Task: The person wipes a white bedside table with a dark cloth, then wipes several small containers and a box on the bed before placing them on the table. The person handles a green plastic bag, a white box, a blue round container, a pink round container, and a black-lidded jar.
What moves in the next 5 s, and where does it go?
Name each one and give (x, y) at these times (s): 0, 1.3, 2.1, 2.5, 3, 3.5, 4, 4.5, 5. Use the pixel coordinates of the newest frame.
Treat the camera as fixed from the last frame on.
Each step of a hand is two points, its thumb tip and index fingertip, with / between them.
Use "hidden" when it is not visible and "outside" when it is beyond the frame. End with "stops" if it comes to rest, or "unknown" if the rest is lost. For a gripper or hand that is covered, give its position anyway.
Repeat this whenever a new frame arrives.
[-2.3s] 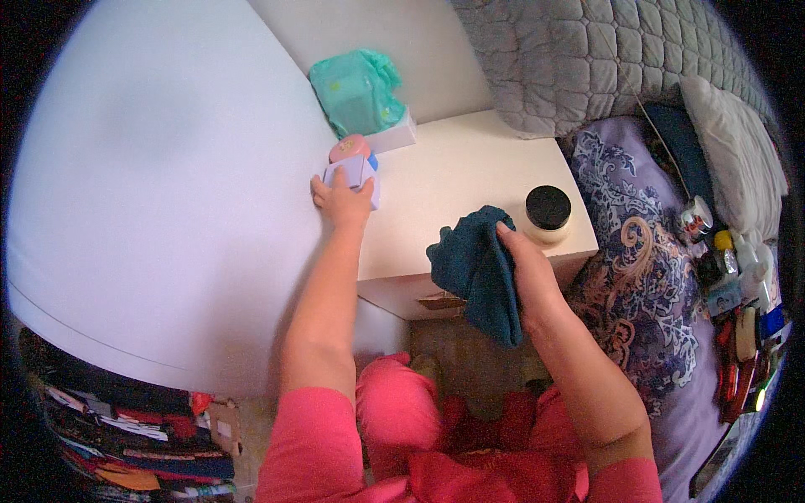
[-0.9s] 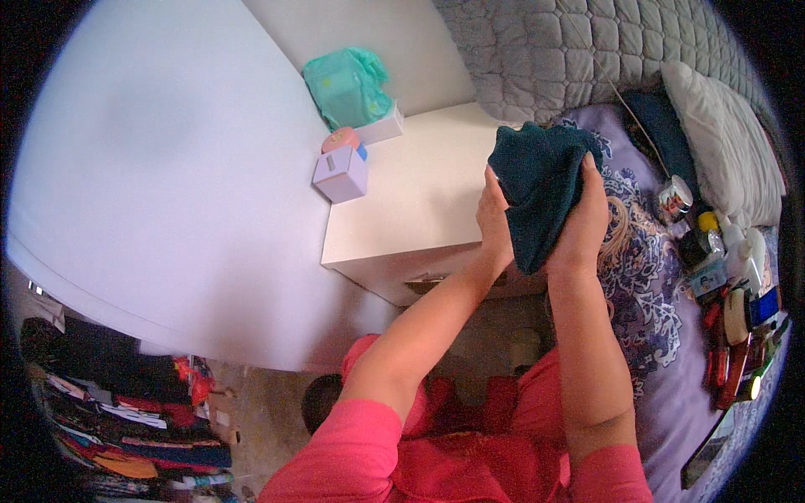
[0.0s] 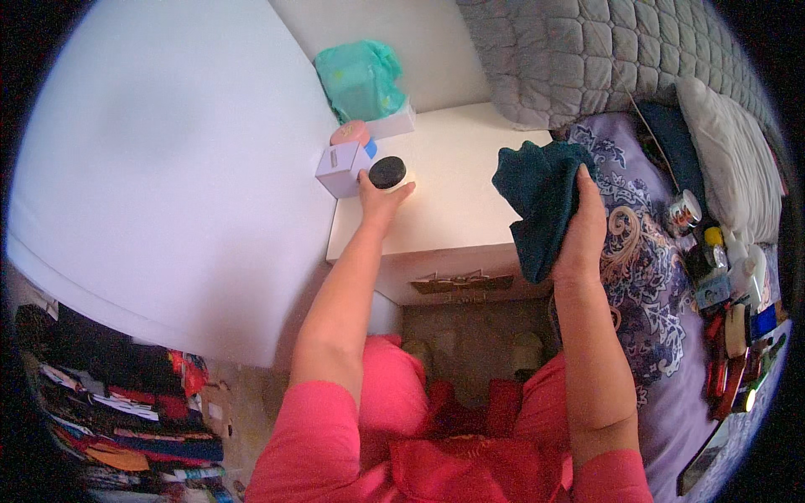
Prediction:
dark teal cloth: (541, 199) (467, 236) (446, 228) (469, 248) (455, 239) (471, 219) (488, 217) (465, 215) (485, 205)
cream jar with black lid: (389, 180) (447, 289) (415, 238) (438, 262) (427, 245) (442, 261) (465, 248) (435, 242) (474, 259)
left hand: (413, 187)/(365, 170) (478, 303)/(447, 247) (413, 243)/(416, 217) (396, 242)/(432, 226) (406, 257)/(408, 231) (401, 256)/(426, 237) (407, 267)/(414, 226) (438, 254)/(402, 227) (470, 288)/(437, 222)
right hand: (582, 169)/(560, 163) (455, 227)/(463, 208) (429, 260)/(454, 211) (464, 220)/(454, 223) (432, 254)/(473, 216) (473, 220)/(463, 224) (479, 205)/(470, 200) (445, 234)/(467, 212) (483, 199)/(461, 208)

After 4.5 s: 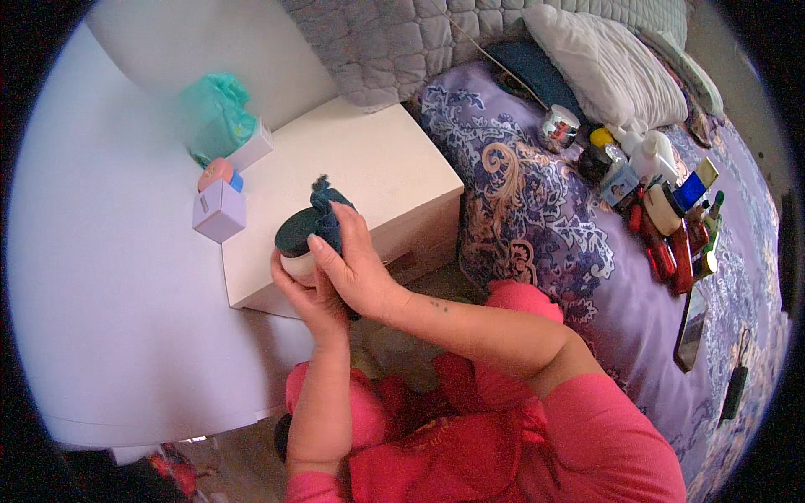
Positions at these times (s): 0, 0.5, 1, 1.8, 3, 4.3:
dark teal cloth: (328, 211) (342, 194) (327, 217) (336, 206) (353, 254) (351, 213)
cream jar with black lid: (302, 248) (338, 248) (303, 238) (315, 246) (301, 253) (348, 258)
left hand: (317, 260)/(279, 248) (355, 279)/(306, 229) (325, 257)/(282, 242) (358, 262)/(292, 240) (346, 263)/(265, 250) (369, 280)/(312, 235)
right hand: (314, 237)/(331, 208) (335, 189)/(322, 207) (304, 247)/(331, 201) (325, 210)/(323, 213) (325, 207)/(315, 232) (338, 188)/(330, 194)

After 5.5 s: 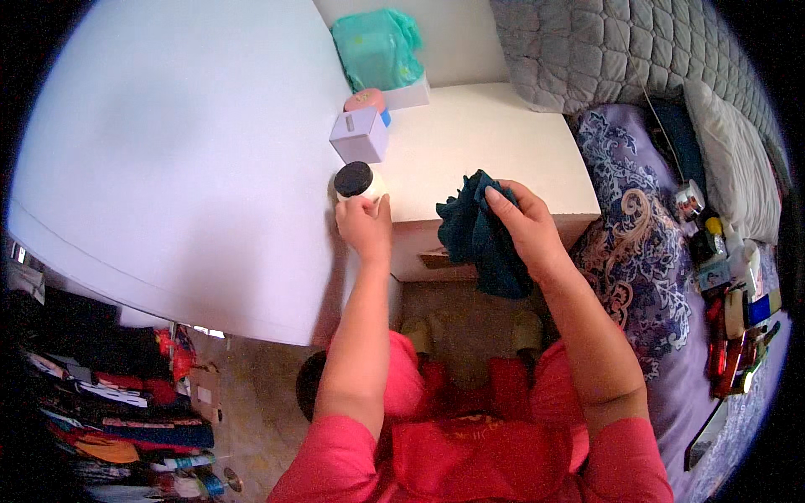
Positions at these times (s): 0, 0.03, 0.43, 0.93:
cream jar with black lid: (358, 186) (359, 185) (357, 172) (347, 171)
left hand: (385, 199)/(360, 198) (386, 198)/(363, 198) (384, 192)/(368, 186) (362, 189)/(353, 182)

